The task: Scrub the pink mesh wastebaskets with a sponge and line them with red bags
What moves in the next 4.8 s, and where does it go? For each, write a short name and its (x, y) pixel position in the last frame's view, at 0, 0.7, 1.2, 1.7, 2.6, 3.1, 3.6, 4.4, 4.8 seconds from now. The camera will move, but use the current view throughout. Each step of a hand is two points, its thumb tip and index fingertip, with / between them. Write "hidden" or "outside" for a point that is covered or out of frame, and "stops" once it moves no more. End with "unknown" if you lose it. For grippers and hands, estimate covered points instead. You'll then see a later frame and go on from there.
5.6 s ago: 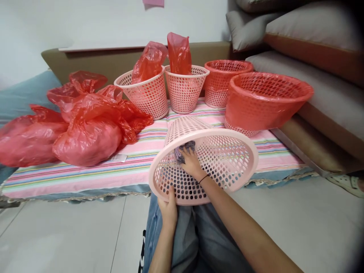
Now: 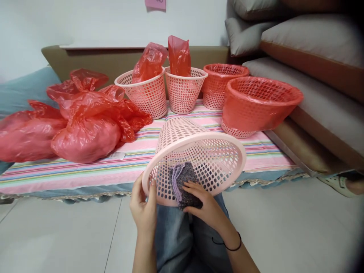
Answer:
purple-gray scrubbing sponge: (185, 184) (185, 187) (186, 186) (184, 185) (177, 190) (183, 186) (178, 163) (184, 189) (186, 192)
left hand: (155, 180)/(149, 172) (187, 208)/(188, 220) (184, 202)/(188, 216) (186, 204)/(187, 217) (174, 160)/(168, 127) (209, 146)/(214, 138) (216, 140)/(221, 138) (215, 141)/(223, 137) (213, 143)/(218, 135)
right hand: (182, 211)/(180, 188) (191, 199)/(187, 194) (187, 206)/(184, 201) (186, 194)/(182, 192) (170, 191)/(171, 172) (181, 181)/(173, 167) (174, 153)/(175, 144) (180, 193)/(174, 177) (183, 197)/(174, 181)

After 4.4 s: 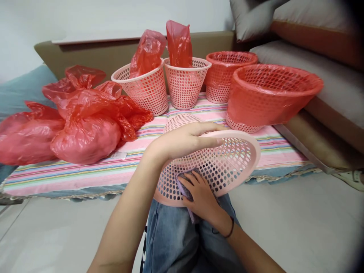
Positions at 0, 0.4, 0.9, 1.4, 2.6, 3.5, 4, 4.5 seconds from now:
purple-gray scrubbing sponge: (188, 190) (191, 192) (189, 178) (187, 166) hidden (183, 194) (186, 167) (180, 162)
left hand: (224, 141)/(232, 136) (222, 144)/(227, 134) (225, 144)/(231, 137) (232, 142)/(233, 135) (232, 142)/(234, 136) (228, 143)/(232, 138) (230, 142)/(233, 136) (221, 145)/(227, 134)

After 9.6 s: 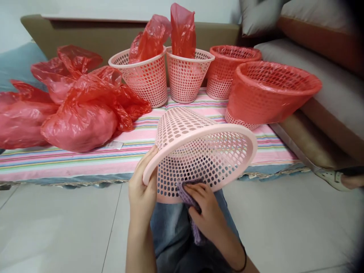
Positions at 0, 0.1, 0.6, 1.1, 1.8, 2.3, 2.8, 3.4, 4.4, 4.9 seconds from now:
pink mesh wastebasket: (198, 154) (199, 155) (200, 153) (202, 153) (205, 157) (204, 157) (201, 155) stops
purple-gray scrubbing sponge: (192, 201) (194, 181) (181, 156) (180, 158) (186, 193) (180, 202) (181, 195) (180, 194) (211, 155) hidden
left hand: (158, 166)/(158, 150) (159, 167)/(159, 151) (160, 167)/(159, 151) (164, 166)/(163, 153) (162, 173)/(162, 154) (161, 164)/(169, 145) (159, 166)/(169, 145) (163, 164)/(170, 145) (162, 176)/(157, 156) (161, 171)/(164, 152)
right hand: (194, 203)/(183, 184) (195, 183)/(185, 167) (176, 147)/(174, 144) (172, 154)/(172, 144) (182, 196)/(180, 179) (180, 226)/(174, 190) (185, 218)/(179, 190) (184, 216)/(179, 189) (206, 163)/(207, 152) unknown

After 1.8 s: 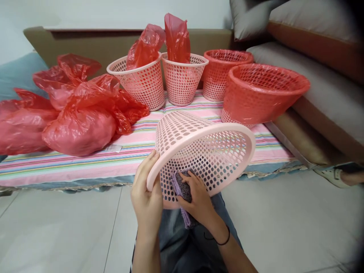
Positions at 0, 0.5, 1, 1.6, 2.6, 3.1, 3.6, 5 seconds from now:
purple-gray scrubbing sponge: (183, 193) (178, 202) (179, 195) (177, 195) (206, 156) hidden hidden hidden
left hand: (158, 173)/(157, 155) (156, 165)/(163, 146) (155, 167)/(163, 147) (158, 164)/(164, 147) (158, 176)/(153, 157) (157, 172)/(160, 153) (158, 171)/(160, 154) (161, 172)/(156, 155)
right hand: (180, 196)/(177, 180) (179, 226)/(172, 191) (183, 218)/(176, 190) (182, 216)/(176, 189) (201, 163)/(202, 152) unknown

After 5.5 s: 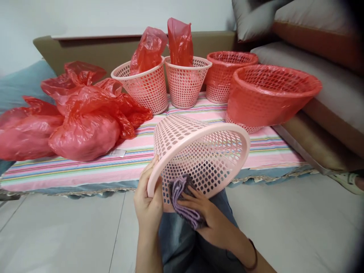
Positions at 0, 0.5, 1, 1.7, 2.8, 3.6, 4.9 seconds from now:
pink mesh wastebasket: (197, 160) (192, 166) (161, 167) (190, 155) (198, 157) (194, 156) (196, 161)
purple-gray scrubbing sponge: (185, 200) (183, 209) (178, 209) (187, 198) (178, 152) (207, 195) (192, 202)
left hand: (161, 176)/(159, 163) (149, 183)/(146, 171) (124, 193)/(117, 182) (169, 187)/(158, 170) (170, 181)/(159, 166) (166, 180)/(152, 165) (163, 181)/(150, 165)
right hand: (195, 223)/(175, 202) (195, 239)/(174, 205) (194, 239)/(171, 204) (191, 216)/(183, 192) (175, 157)/(170, 146) (211, 194)/(206, 180) (201, 229)/(180, 206)

